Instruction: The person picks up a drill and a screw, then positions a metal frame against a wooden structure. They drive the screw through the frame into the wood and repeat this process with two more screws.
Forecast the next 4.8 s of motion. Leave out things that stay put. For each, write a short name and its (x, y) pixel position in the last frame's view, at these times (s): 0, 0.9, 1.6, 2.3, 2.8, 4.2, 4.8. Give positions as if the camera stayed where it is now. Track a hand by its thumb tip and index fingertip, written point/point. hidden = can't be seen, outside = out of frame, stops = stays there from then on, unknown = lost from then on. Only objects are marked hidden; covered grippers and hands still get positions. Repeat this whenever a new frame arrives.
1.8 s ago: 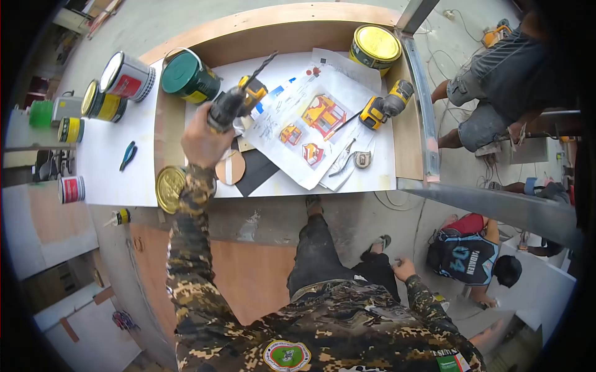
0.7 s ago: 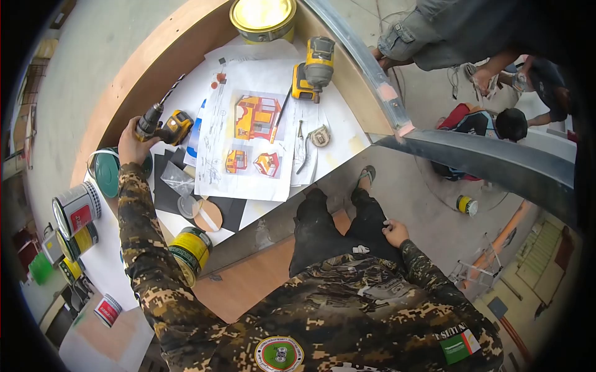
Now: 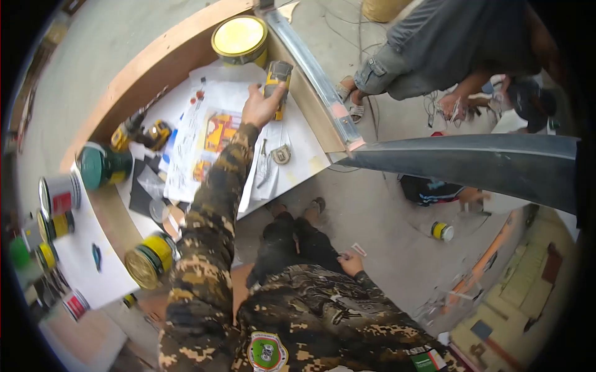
yellow and grey impact driver: (277, 84) (274, 88) (278, 89) (278, 95) (252, 122) (334, 278) (337, 278)
short driver bit: hidden hidden hidden (273, 126) hidden (307, 262) (311, 261)
small dark screw: hidden hidden hidden (256, 171) hidden (332, 168) (333, 161)
left hand: (281, 85)/(258, 88) (291, 111)/(263, 84) (234, 139)/(233, 137) (263, 175)/(260, 169) (255, 162)/(253, 161) (337, 169)/(337, 171) (339, 162)/(338, 164)
right hand: (337, 257)/(339, 253) (356, 257)/(358, 252) (299, 174)/(300, 165) (271, 101)/(274, 87) (257, 115)/(254, 101) (327, 282)/(335, 274) (331, 282)/(339, 275)

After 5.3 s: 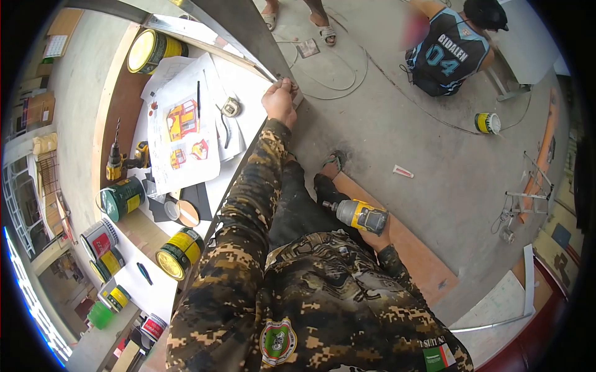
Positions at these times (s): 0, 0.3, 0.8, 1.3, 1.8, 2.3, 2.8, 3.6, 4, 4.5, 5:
yellow and grey impact driver: (361, 217) (363, 215) (351, 198) (298, 174) (268, 147) (295, 160) (320, 180) (305, 166) (283, 169) (275, 170) (277, 181)
short driver bit: (326, 204) (327, 201) (297, 181) (262, 159) (225, 128) (263, 125) (293, 145) (271, 129) (265, 130) (257, 132) (247, 134)
left hand: (287, 78)/(290, 79) (288, 86)/(291, 89) (215, 127)/(213, 127) (209, 134)/(224, 136) (225, 115)/(245, 119) (243, 104)/(255, 94) (228, 165)/(230, 159) (243, 120)/(277, 124) (248, 122)/(269, 138) (248, 115)/(267, 126) (239, 139)/(276, 150)
right hand: (355, 223)/(362, 210) (355, 221)/(363, 209) (335, 207)/(343, 198) (283, 188)/(292, 177) (248, 159)/(258, 146) (273, 169)/(280, 163) (302, 188)/(312, 182) (281, 176)/(297, 162) (271, 181)/(284, 167) (269, 187)/(279, 164) (265, 185)/(273, 167)

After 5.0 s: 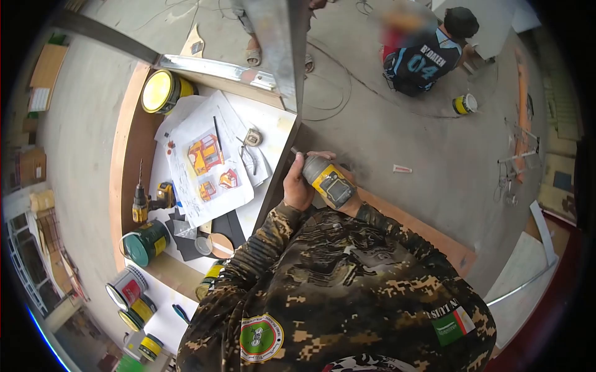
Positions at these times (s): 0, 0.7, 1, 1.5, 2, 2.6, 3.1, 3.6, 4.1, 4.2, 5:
yellow and grey impact driver: (327, 180) (316, 192) (321, 192) (321, 197) (306, 200) (280, 238) (247, 256) (241, 259) (244, 265) (245, 265) (254, 241)
short driver bit: (294, 150) (292, 149) (296, 149) (296, 160) (281, 168) (277, 200) (239, 229) hidden hidden hidden hidden
left hand: (298, 151)/(326, 154) (308, 169)/(317, 166) (312, 174)/(317, 168) (293, 172)/(309, 170) (263, 166)/(282, 174) (273, 190)/(287, 204) (237, 235)/(253, 231) (233, 241)/(243, 243) (243, 262)/(253, 253) (246, 263)/(254, 255) (251, 225)/(266, 222)
right hand: (316, 187)/(320, 171) (320, 168)/(307, 161) (318, 170)/(309, 168) (317, 178)/(311, 171) (306, 197)/(305, 174) (270, 187)/(271, 193) (235, 227)/(240, 227) (223, 191)/(220, 191) (226, 131)/(218, 131) (226, 131)/(219, 131) (254, 184)/(255, 182)

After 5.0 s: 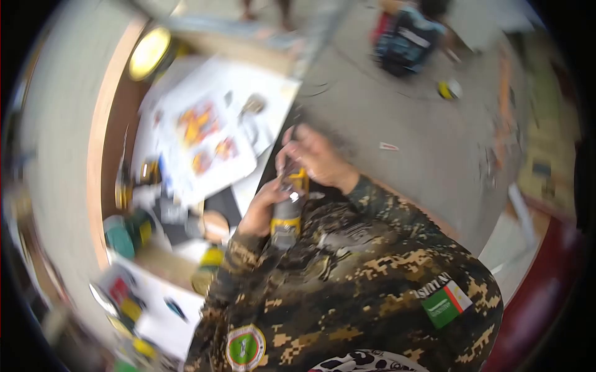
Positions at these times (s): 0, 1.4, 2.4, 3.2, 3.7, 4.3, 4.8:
yellow and grey impact driver: (289, 212) (294, 186) (316, 175) (387, 190) (422, 193) (449, 239) (422, 250)
long black screwdriver bit: hidden (347, 126) (372, 120) (445, 172) (461, 183) (474, 242) (441, 263)
left hand: (286, 193)/(299, 189) (291, 152)/(305, 163) (330, 141)/(332, 155) (422, 185)/(423, 186) (466, 164)/(458, 168) (476, 239)/(467, 241) (441, 221)/(437, 220)
right hand: (289, 146)/(288, 143) (332, 126)/(326, 128) (350, 129)/(338, 129) (376, 189)/(403, 180) (419, 188)/(434, 190) (456, 232)/(452, 239) (428, 247)/(424, 255)

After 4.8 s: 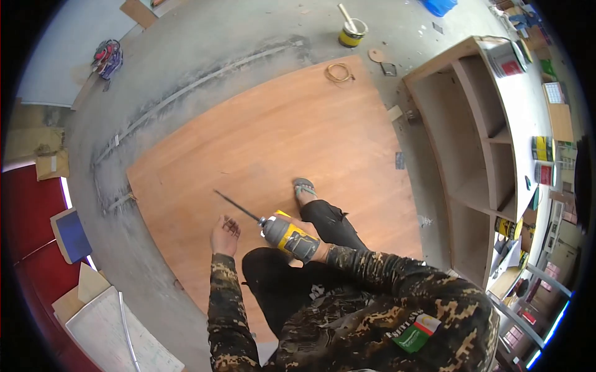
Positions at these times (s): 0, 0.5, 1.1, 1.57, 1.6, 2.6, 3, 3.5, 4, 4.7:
yellow and grey impact driver: (290, 238) (303, 199) (312, 188) (311, 186) (311, 186) (318, 194) (333, 204) (299, 218) (381, 298) (466, 261)
long black screwdriver bit: (237, 206) (282, 164) (293, 159) (294, 157) (294, 157) (294, 158) (310, 151) (312, 145) (428, 259) (493, 215)
small dark screw: hidden hidden (251, 192) (249, 193) (249, 193) (274, 158) (287, 141) (320, 97) (458, 224) hidden
left hand: (220, 214)/(227, 216) (243, 197)/(239, 191) (249, 190)/(248, 185) (251, 202)/(251, 197) (252, 201)/(251, 197) (276, 157)/(277, 158) (294, 128)/(299, 124) (322, 96)/(327, 93) (458, 232)/(458, 231) (510, 192)/(509, 191)
right hand: (280, 244)/(275, 215) (295, 191)/(292, 190) (301, 194)/(301, 185) (300, 194)/(300, 188) (300, 194)/(300, 188) (308, 202)/(311, 194) (328, 231)/(331, 223) (279, 210)/(294, 205) (375, 285)/(386, 283) (464, 245)/(470, 238)

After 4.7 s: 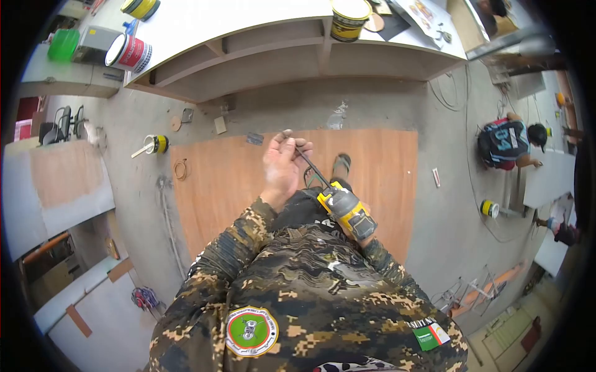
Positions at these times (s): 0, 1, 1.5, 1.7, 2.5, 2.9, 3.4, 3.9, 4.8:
yellow and grey impact driver: (349, 212) (249, 137) (258, 138) (261, 140) (272, 172) (333, 211) (446, 200) (515, 198) (540, 141)
long black screwdriver bit: (313, 166) (240, 111) (265, 116) (264, 111) (287, 123) (367, 153) (479, 146) (531, 148) (542, 102)
small dark screw: hidden hidden hidden hidden (294, 97) (385, 115) (493, 120) (538, 123) (545, 83)
left hand: (288, 139)/(292, 133) (198, 111)/(201, 111) (219, 105)/(219, 105) (223, 108)/(222, 108) (291, 91)/(291, 94) (385, 112)/(385, 120) (493, 114)/(492, 120) (539, 115)/(538, 122) (545, 79)/(546, 84)
right hand: (328, 211)/(329, 197) (240, 141)/(241, 137) (251, 138)/(255, 135) (250, 138)/(256, 136) (259, 163)/(265, 162) (319, 197)/(325, 196) (436, 187)/(440, 186) (510, 191)/(511, 189) (535, 136)/(537, 132)

